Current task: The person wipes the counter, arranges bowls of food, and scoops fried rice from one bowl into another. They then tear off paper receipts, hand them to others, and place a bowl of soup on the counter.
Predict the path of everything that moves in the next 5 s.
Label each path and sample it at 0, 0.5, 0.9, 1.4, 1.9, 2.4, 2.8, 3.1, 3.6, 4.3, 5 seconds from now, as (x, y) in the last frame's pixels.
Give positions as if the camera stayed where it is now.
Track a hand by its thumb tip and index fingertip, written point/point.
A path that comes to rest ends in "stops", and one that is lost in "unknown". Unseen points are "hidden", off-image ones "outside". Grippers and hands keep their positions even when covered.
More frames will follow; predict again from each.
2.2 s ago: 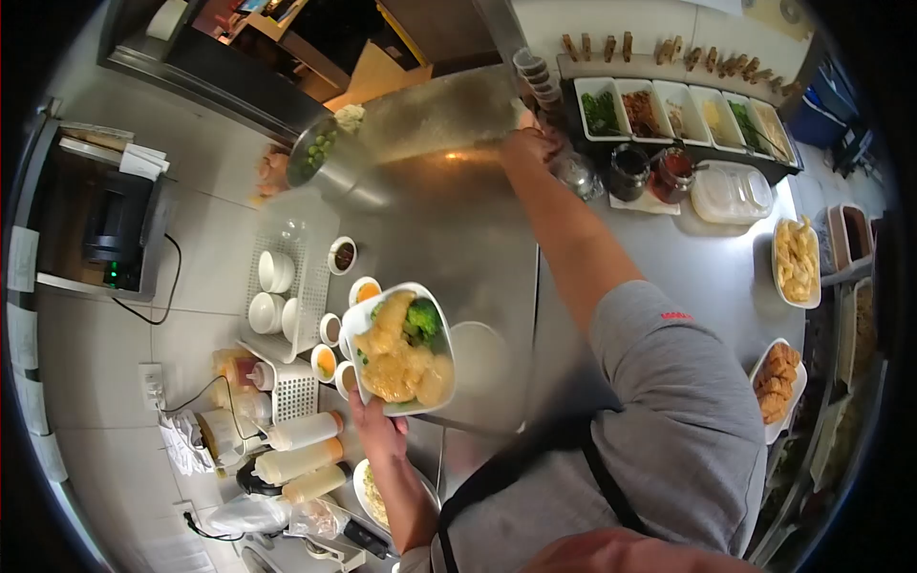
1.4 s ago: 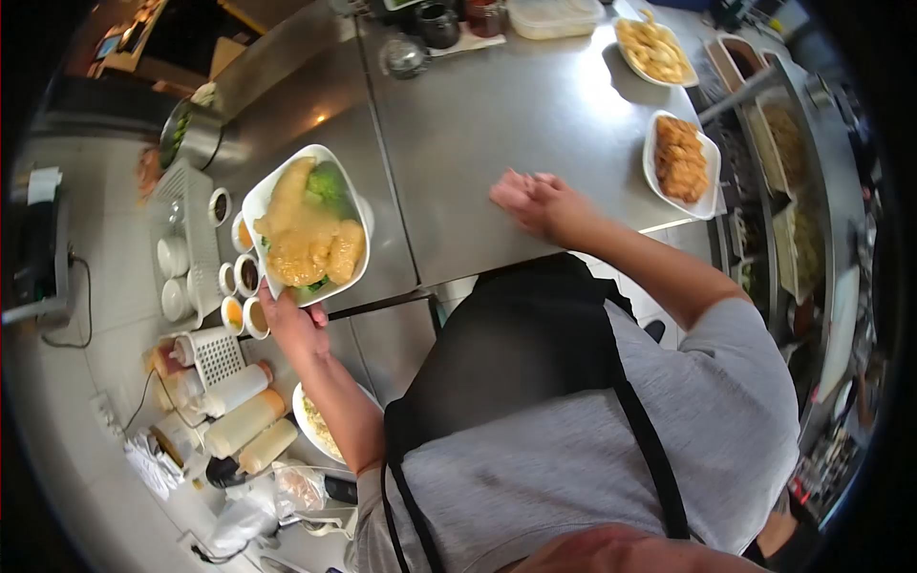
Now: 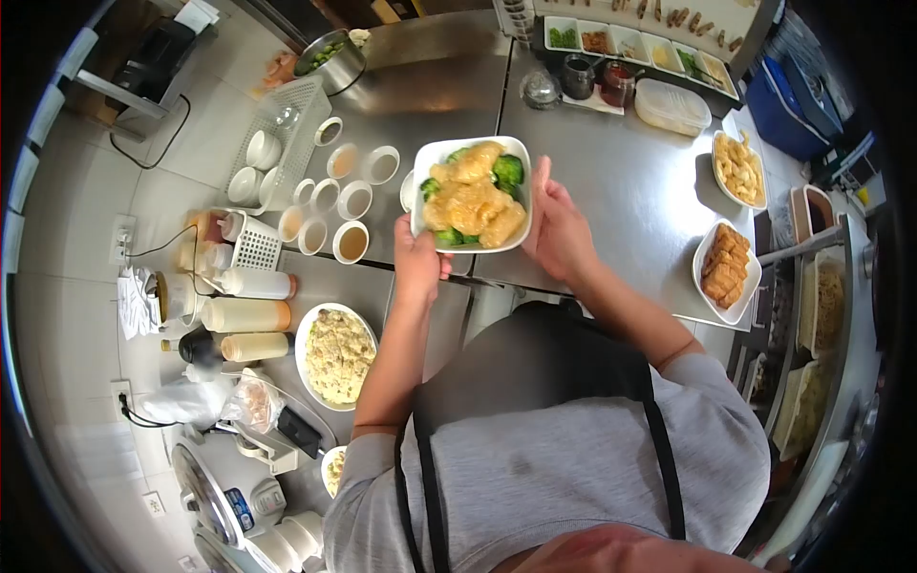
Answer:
square white bowl of chicken and broccoli: (471, 195) (538, 200) (504, 152) (501, 122) (486, 107) (486, 107) (486, 107) (486, 107) (485, 107) (470, 102) (476, 105)
pink cloth: (587, 185) (577, 199) (566, 213) (566, 218) (568, 214) (560, 220) (548, 222) (552, 221) (531, 203) (509, 203) (521, 200)
small round bowl of white rice: (408, 191) (408, 191) (408, 191) (408, 191) (408, 191) (408, 191) (418, 153) (412, 129) (412, 117) stops
left hand: (430, 230)/(428, 215) (475, 218)/(478, 196) (456, 178)/(457, 165) (487, 149)/(478, 149) (493, 147)/(495, 153) (424, 225)/(427, 226) (431, 174)/(428, 175) (420, 144)/(425, 143) (405, 180)/(417, 178) (407, 206)/(419, 204) (429, 228)/(438, 224)
right hand: (553, 182)/(537, 178) (546, 136)/(486, 148) (610, 138)/(560, 153) (605, 170)/(588, 164) (608, 158)/(579, 156) (600, 163)/(582, 153) (588, 165)/(569, 159) (572, 154)/(555, 150) (517, 130)/(513, 117) (489, 138)/(489, 125) (507, 120)/(496, 128)

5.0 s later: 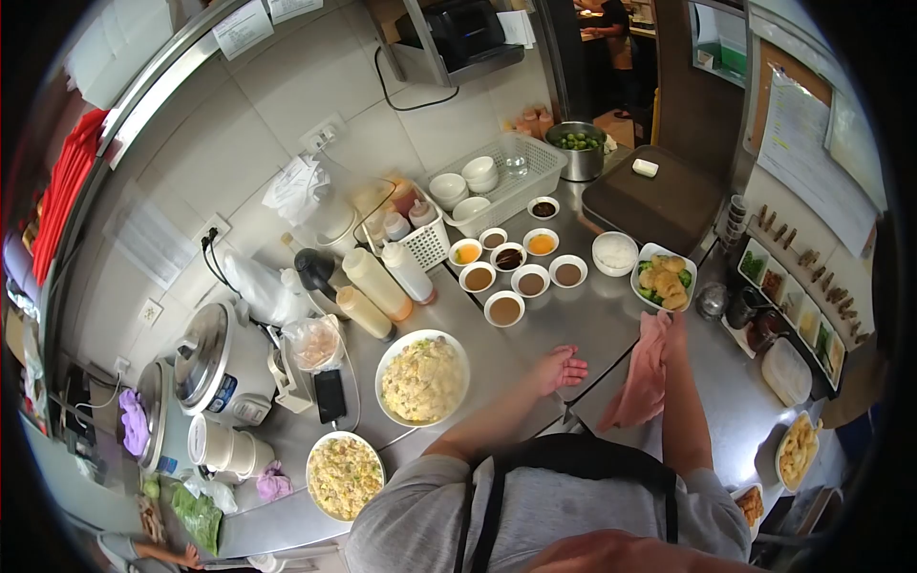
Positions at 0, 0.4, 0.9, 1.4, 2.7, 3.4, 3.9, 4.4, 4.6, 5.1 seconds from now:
square white bowl of chicken and broccoli: (663, 279) (664, 279) (675, 319) (708, 356) stops
pink cloth: (640, 375) (648, 372) (647, 392) (655, 408) (669, 465) (613, 396) (637, 421) (662, 449) (666, 465) (666, 465)
square white dish of sliced fried meat: (749, 506) (749, 506) (749, 506) (749, 506) (749, 506) (749, 506) (749, 506) (749, 506) (749, 506) (727, 519)
left hand: (570, 348)/(577, 350) (568, 350)/(577, 350) (565, 355)/(573, 354) (566, 354)/(574, 354) (713, 435)/(717, 431) (516, 382)/(528, 373) unknown
right hand: (676, 309)/(664, 308) (674, 302)/(670, 299) (684, 346)/(676, 344) (713, 389)/(709, 385) (700, 460)/(695, 455) (606, 406)/(612, 403) unknown

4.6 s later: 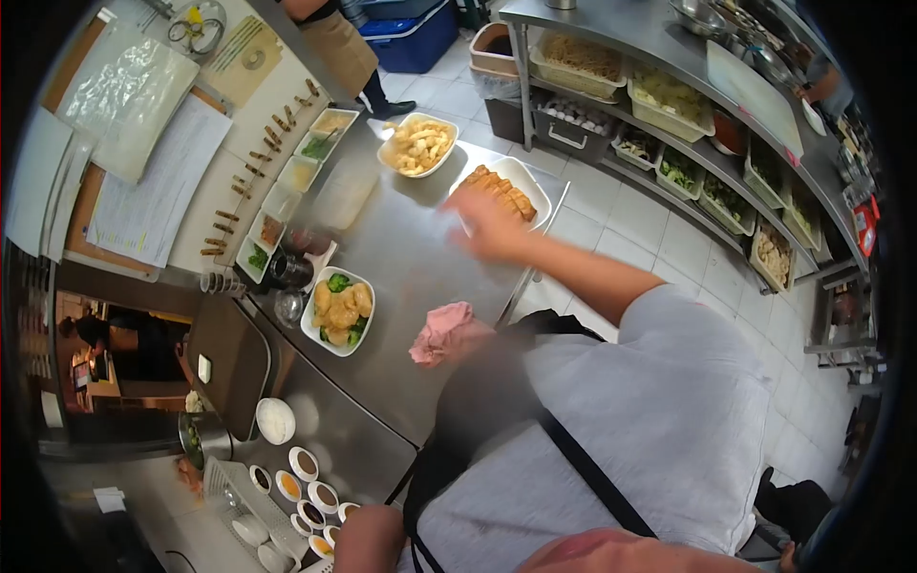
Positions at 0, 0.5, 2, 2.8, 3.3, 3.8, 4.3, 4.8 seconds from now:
pink cloth: (447, 334) (447, 334) hidden (382, 383) (399, 384) (361, 367) (390, 362) (403, 353)
square white dish of sliced fried meat: (504, 196) (497, 206) (386, 427) (381, 432) (391, 426) (392, 418) (386, 418) (385, 412)
left hand: outside (371, 375)/(368, 347) (402, 465)/(385, 454) (403, 459)/(400, 455) (339, 441)/(344, 442) (349, 439)/(351, 438) (360, 455)/(369, 452) (384, 456)/(363, 449)
right hand: (461, 234)/(452, 215) (538, 215)/(523, 196) (341, 397)/(340, 394) (341, 395)/(342, 390) (329, 435)/(329, 432) (381, 390)/(375, 384) (367, 365)/(363, 370) (412, 390)/(404, 395)

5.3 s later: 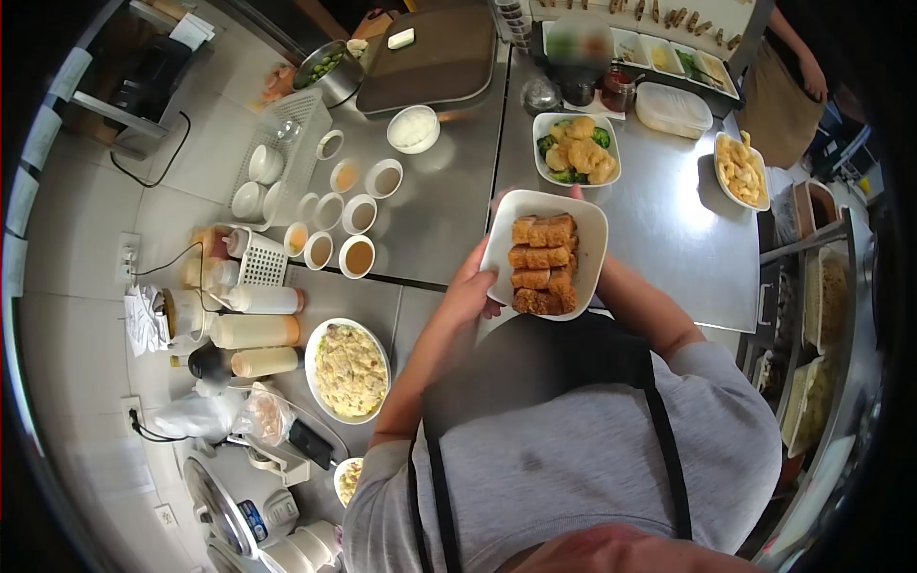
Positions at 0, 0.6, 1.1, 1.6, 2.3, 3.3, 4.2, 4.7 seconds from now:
pink cloth: (504, 199) (623, 243) (652, 242) stops
square white dish of sliced fried meat: (545, 256) (484, 141) (483, 128) hidden hidden hidden (478, 130) (478, 130)
left hand: (492, 271)/(490, 234) (462, 174)/(449, 155) (470, 144)/(453, 131) unknown
right hand: (567, 188)/(517, 197) (685, 194)/(658, 204) (671, 298)/(691, 267) unknown

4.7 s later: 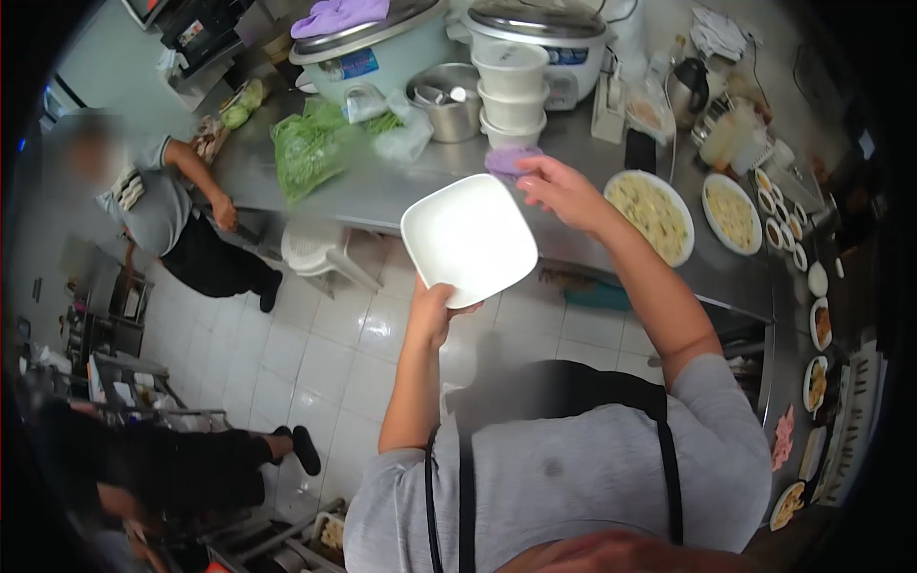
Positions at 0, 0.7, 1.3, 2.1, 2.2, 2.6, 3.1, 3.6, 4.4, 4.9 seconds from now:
square white serving bowl: (468, 241) (381, 173) (405, 160) (652, 178) (673, 188) (694, 176) (697, 172) (718, 178) (716, 184) (719, 188)
white plastic rice paddle: (447, 96) (430, 92) (446, 77) (784, 229) (786, 229) (777, 195) (757, 211) (772, 205) (771, 189) (765, 218)
left hand: (454, 290)/(454, 259) (371, 205)/(367, 191) (385, 186)/(388, 180) (633, 187)/(625, 174) (656, 193)/(646, 180) (679, 176)/(672, 165) (688, 172)/(678, 167) (713, 185)/(701, 175) (711, 201)/(700, 191) (714, 202)/(701, 190)
right hand: (524, 182)/(514, 165) (453, 82)/(456, 83) (474, 118)/(474, 106) (786, 270)/(788, 253) (790, 265)/(787, 249) (779, 219)/(776, 219) (757, 229)/(750, 218) (772, 222)/(765, 208) (781, 214)/(775, 206) (762, 237)/(756, 226)

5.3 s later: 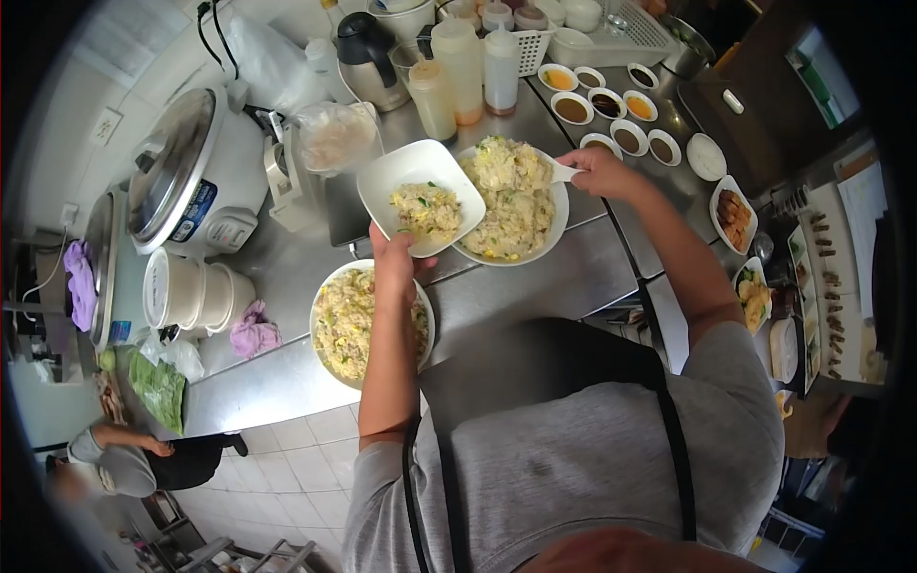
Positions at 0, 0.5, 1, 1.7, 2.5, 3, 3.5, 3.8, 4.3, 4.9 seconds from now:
square white serving bowl: (420, 198) (460, 184) (429, 180) (418, 180) (472, 193) (463, 190) (429, 190) (424, 193) stops
white plastic rice paddle: (552, 170) (475, 167) (574, 208) (544, 208) (483, 170) (479, 177) (554, 198) (513, 237) (563, 195) (535, 213)
left hand: (411, 235)/(392, 211) (452, 222)/(443, 199) (440, 223)/(408, 199) (422, 220)/(399, 203) (470, 232)/(452, 207) (456, 239)/(436, 203) (438, 236)/(410, 212) (434, 238)/(408, 213) (432, 236)/(407, 213) (424, 240)/(401, 217)
right hand: (576, 182)/(557, 168) (538, 199)/(515, 177) (615, 222)/(612, 220) (555, 218)/(554, 202) (533, 222)/(522, 198) (542, 219)/(527, 201) (590, 225)/(584, 213) (577, 256)/(570, 251) (604, 206)/(600, 204) (549, 221)/(545, 212)

